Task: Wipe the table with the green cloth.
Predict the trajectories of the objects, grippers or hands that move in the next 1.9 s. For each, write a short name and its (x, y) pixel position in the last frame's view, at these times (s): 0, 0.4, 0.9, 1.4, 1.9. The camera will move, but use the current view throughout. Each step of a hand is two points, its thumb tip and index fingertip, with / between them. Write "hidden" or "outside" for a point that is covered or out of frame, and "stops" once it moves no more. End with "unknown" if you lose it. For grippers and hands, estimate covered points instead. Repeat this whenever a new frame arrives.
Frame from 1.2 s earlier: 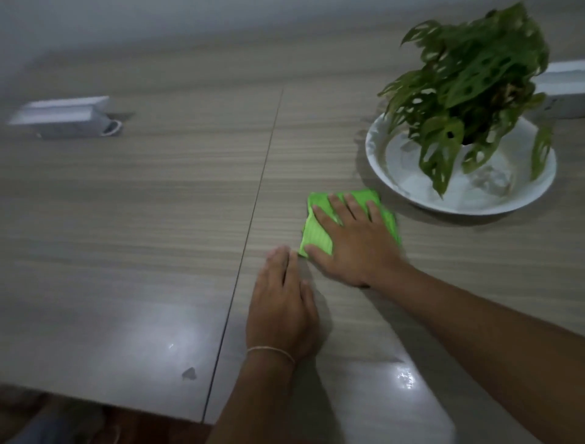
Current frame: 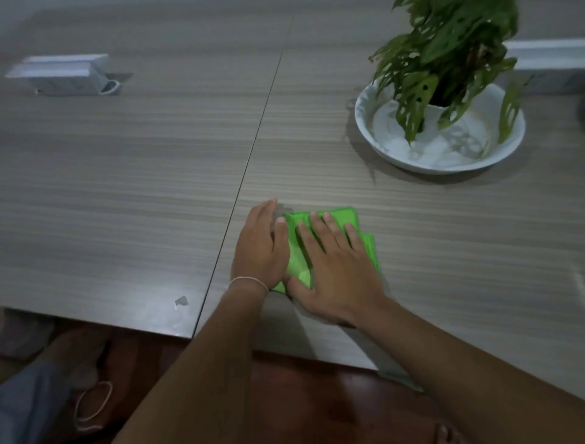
green cloth: (324, 252) (339, 256) stops
left hand: (279, 217)/(274, 202) (316, 213)/(294, 197) outside/(551, 235) outside/(554, 237) outside/(548, 236)
right hand: (287, 274)/(302, 222) (429, 256)/(420, 226) outside outside outside

